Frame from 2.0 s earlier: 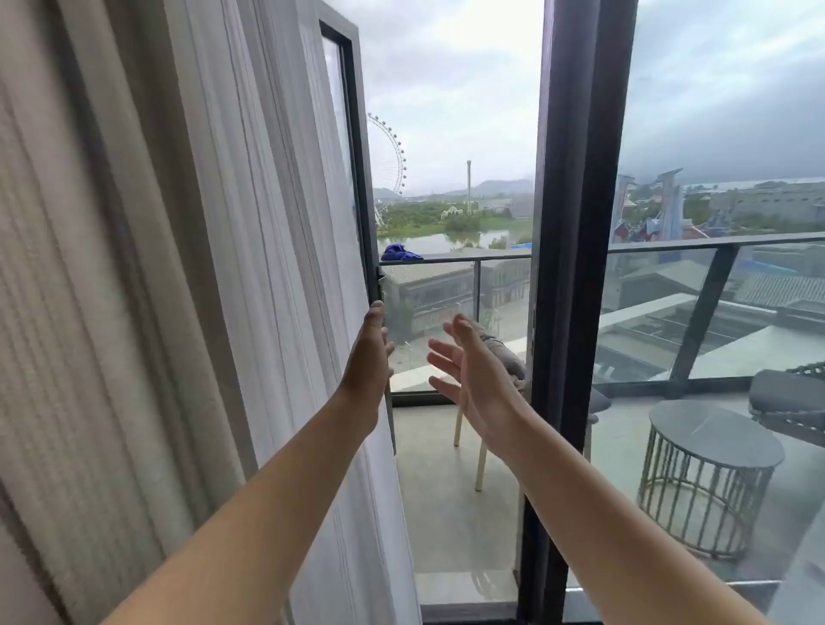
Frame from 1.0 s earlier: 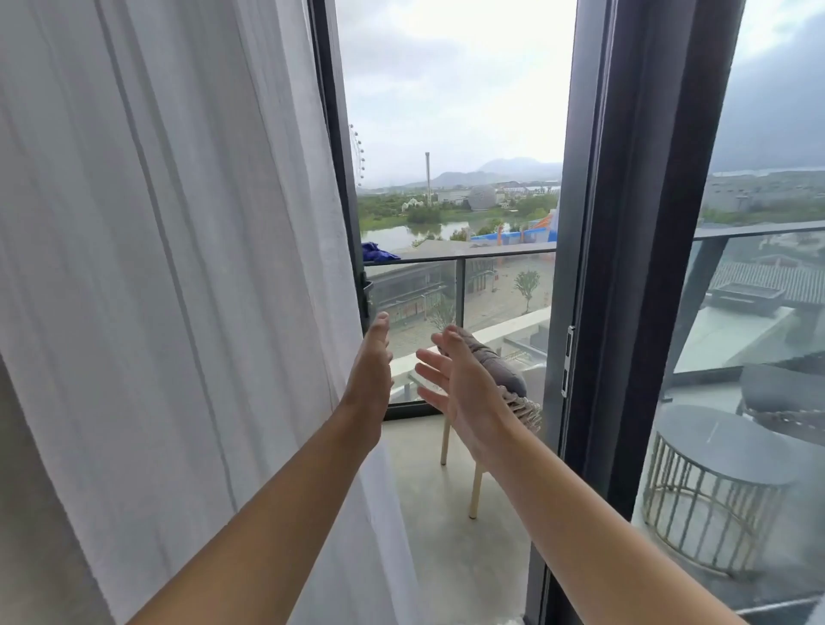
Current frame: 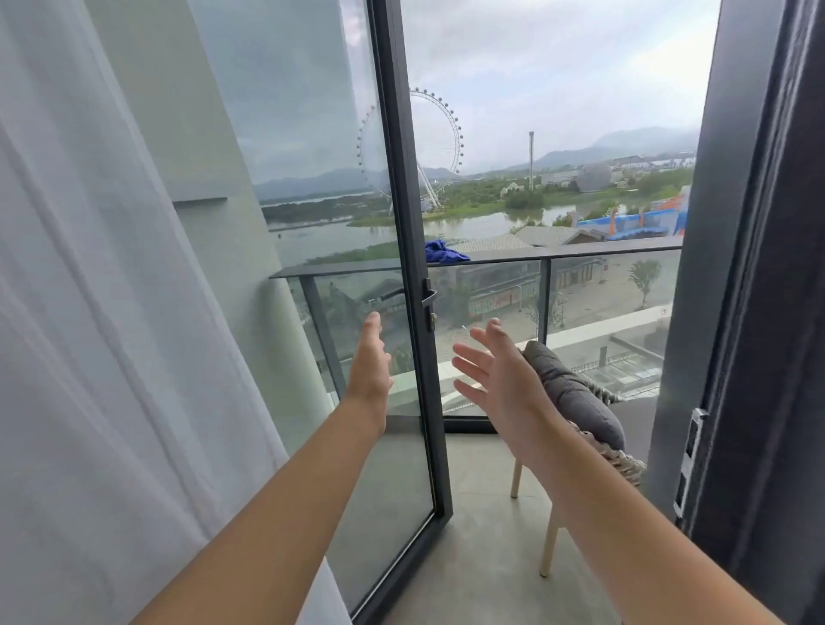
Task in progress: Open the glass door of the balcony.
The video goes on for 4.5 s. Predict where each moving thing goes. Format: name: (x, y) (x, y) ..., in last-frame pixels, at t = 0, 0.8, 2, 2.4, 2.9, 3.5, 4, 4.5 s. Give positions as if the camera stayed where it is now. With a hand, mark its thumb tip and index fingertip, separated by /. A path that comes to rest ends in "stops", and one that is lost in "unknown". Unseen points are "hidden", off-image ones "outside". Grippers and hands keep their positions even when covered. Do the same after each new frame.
left hand: (376, 313)/(381, 319) (363, 270)/(370, 277) (396, 250)/(392, 258) (393, 249)/(389, 257) (389, 245)/(390, 251) (377, 240)/(376, 244) (374, 239)/(377, 244) (390, 229)/(392, 234)
right hand: (485, 324)/(466, 328) (429, 283)/(427, 289) (435, 248)/(428, 255) (429, 249)/(422, 254) (404, 249)/(399, 254) (390, 241)/(381, 249) (397, 235)/(395, 241) (413, 230)/(412, 234)

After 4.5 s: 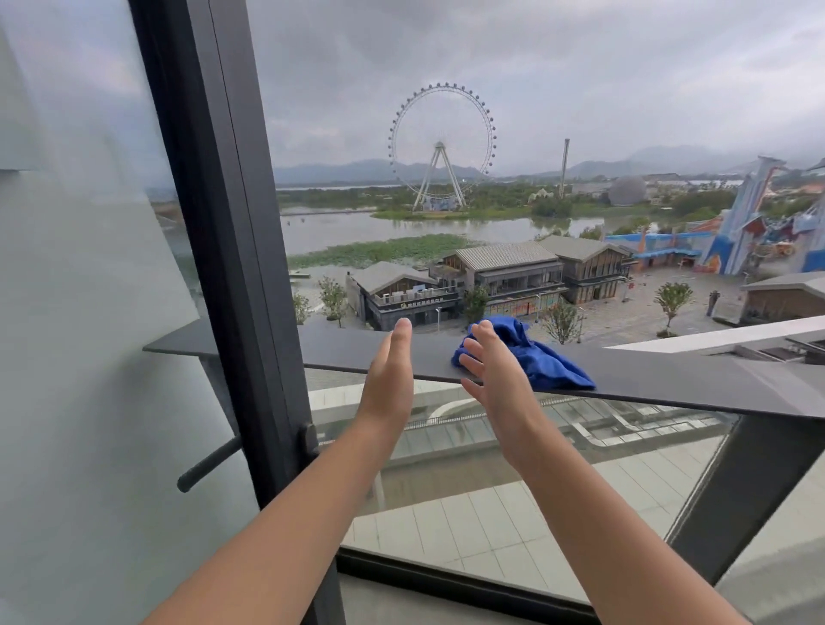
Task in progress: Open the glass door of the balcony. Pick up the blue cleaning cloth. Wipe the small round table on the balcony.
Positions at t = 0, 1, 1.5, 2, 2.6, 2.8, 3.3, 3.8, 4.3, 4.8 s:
blue cleaning cloth: (526, 357) (509, 349) (516, 359) (530, 335) (637, 300) (724, 313) outside hidden hidden hidden
left hand: (402, 316)/(407, 317) (502, 336)/(490, 312) (498, 339)/(500, 330) (507, 311)/(509, 303) (605, 262)/(607, 263) (678, 259)/(705, 278) outside unknown
right hand: (475, 325)/(468, 325) (519, 326)/(541, 313) (504, 357)/(531, 338) (537, 329)/(542, 330) (661, 283)/(650, 283) (767, 290)/(746, 292) outside unknown

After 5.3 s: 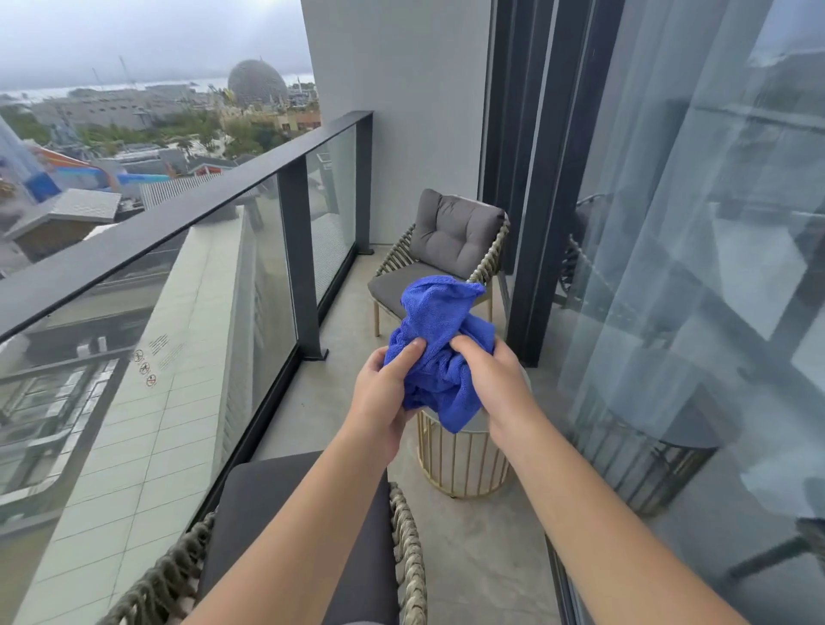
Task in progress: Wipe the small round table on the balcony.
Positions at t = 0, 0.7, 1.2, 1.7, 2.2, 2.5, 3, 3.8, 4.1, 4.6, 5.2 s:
blue cleaning cloth: (441, 345) (420, 299) (410, 259) (416, 220) (432, 202) (444, 198) (461, 194) (471, 206) (468, 207) (426, 215) (418, 218)
left hand: (426, 342)/(422, 350) (409, 298)/(401, 305) (401, 253)/(396, 264) (407, 215)/(402, 225) (424, 197)/(420, 205) (435, 192)/(433, 201) (453, 186)/(454, 196) (463, 198)/(465, 206) (460, 197)/(463, 207) (417, 205)/(421, 215) (411, 209)/(414, 218)
right hand: (451, 329)/(451, 326) (420, 289)/(420, 288) (408, 252)/(408, 253) (413, 212)/(412, 216) (432, 194)/(431, 198) (443, 190)/(444, 195) (462, 188)/(463, 192) (473, 201)/(473, 206) (470, 201)/(472, 209) (427, 210)/(429, 216) (420, 213)/(422, 216)

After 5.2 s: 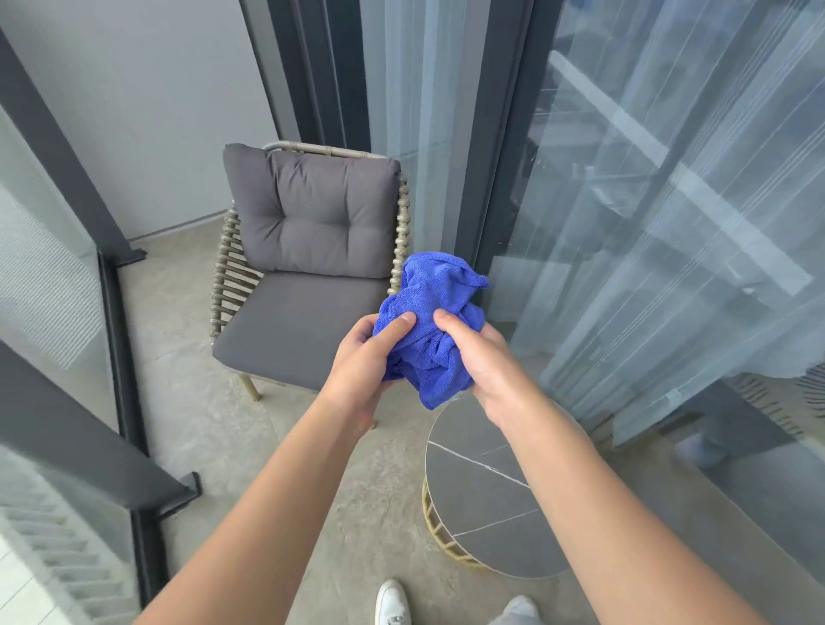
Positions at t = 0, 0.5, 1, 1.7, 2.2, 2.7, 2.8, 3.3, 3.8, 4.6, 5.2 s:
blue cleaning cloth: (432, 325) (516, 341) (535, 360) (507, 439) (529, 492) (493, 425) (476, 429) (465, 444) (466, 418) (456, 425) (451, 446)
left hand: (412, 317)/(410, 321) (506, 339)/(492, 342) (525, 362)/(518, 356) (495, 440)/(498, 437) (517, 496)/(510, 484) (469, 466)/(461, 448) (462, 457)/(457, 442) (443, 455)/(438, 437) (454, 452)/(442, 429) (447, 430)/(441, 425) (436, 433)/(425, 437)
right hand: (432, 312)/(429, 311) (517, 332)/(513, 331) (539, 360)/(538, 353) (506, 440)/(509, 435) (528, 491)/(530, 483) (503, 441)/(507, 414) (480, 448)/(486, 421) (453, 456)/(463, 418) (453, 421)/(466, 400) (442, 432)/(450, 416) (432, 456)/(445, 433)

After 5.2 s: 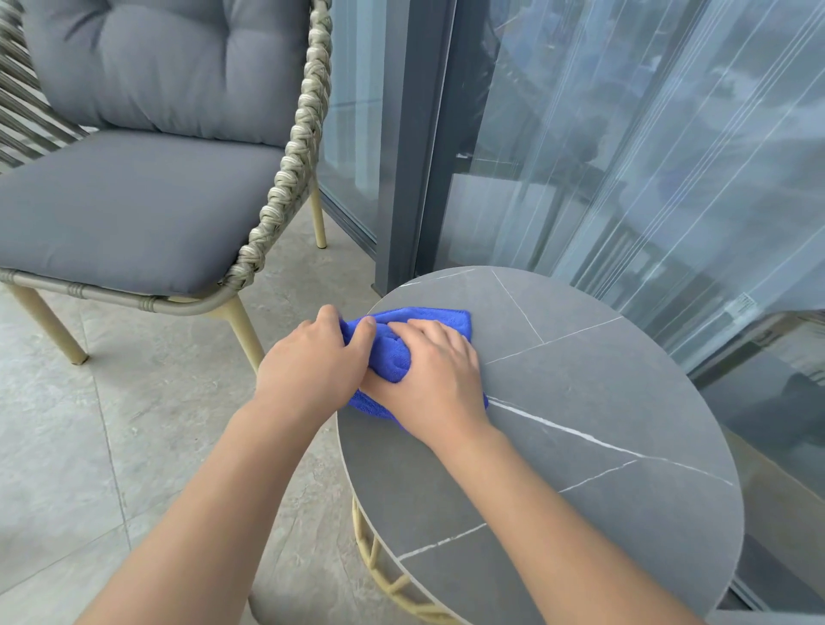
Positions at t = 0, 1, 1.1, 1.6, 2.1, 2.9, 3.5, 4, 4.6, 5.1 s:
blue cleaning cloth: (400, 352) (546, 288) (532, 291) (396, 319) (406, 354) (422, 470) (398, 380) (395, 356) (534, 328) (574, 327)
left hand: (365, 317)/(342, 336) (380, 329)/(368, 323) (379, 329)/(369, 323) (362, 333)/(348, 344) (379, 333)/(356, 338) (397, 410)/(366, 388) (368, 345)/(337, 344) (368, 341)/(340, 346) (404, 343)/(372, 344) (402, 357)/(374, 354)
right hand: (355, 367)/(388, 333) (538, 283)/(564, 276) (523, 289)/(547, 281) (364, 332)/(390, 300) (358, 377)/(391, 337) (383, 509)/(411, 431) (351, 401)/(384, 354) (353, 371)/(387, 332) (520, 332)/(547, 308) (562, 328)/(594, 310)

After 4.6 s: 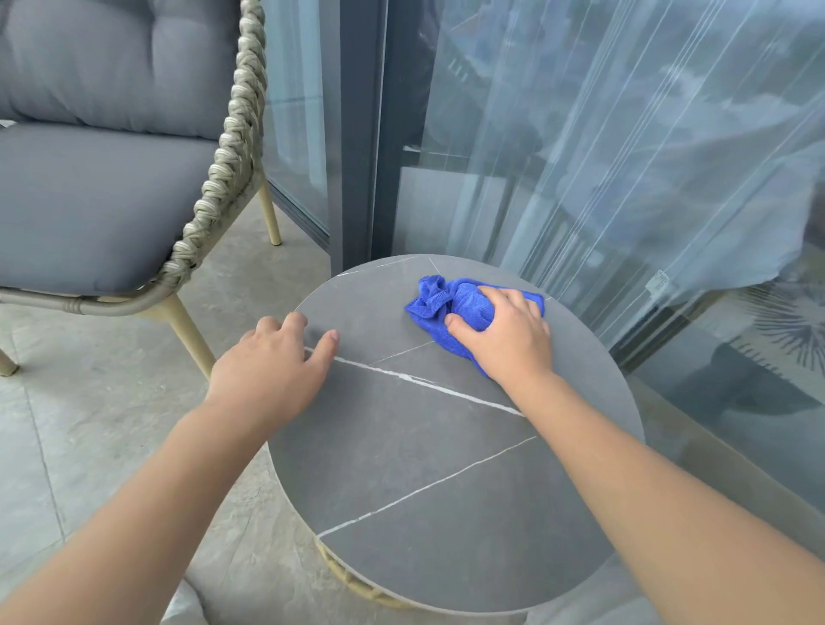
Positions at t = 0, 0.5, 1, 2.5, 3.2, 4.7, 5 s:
blue cleaning cloth: (464, 311) (503, 308) (382, 345) (546, 375) (449, 480) (500, 367) (424, 328)
left hand: (330, 329)/(303, 332) (329, 342)/(305, 342) (327, 347)/(303, 347) (333, 363)/(305, 349) (338, 365)/(305, 356) (329, 354)/(313, 362) (327, 358)/(310, 355)
right hand: (449, 315)/(477, 291) (491, 310)/(522, 291) (359, 356)/(394, 320) (538, 383)/(561, 354) (435, 514)/(461, 439) (484, 373)/(508, 339) (410, 333)/(440, 297)

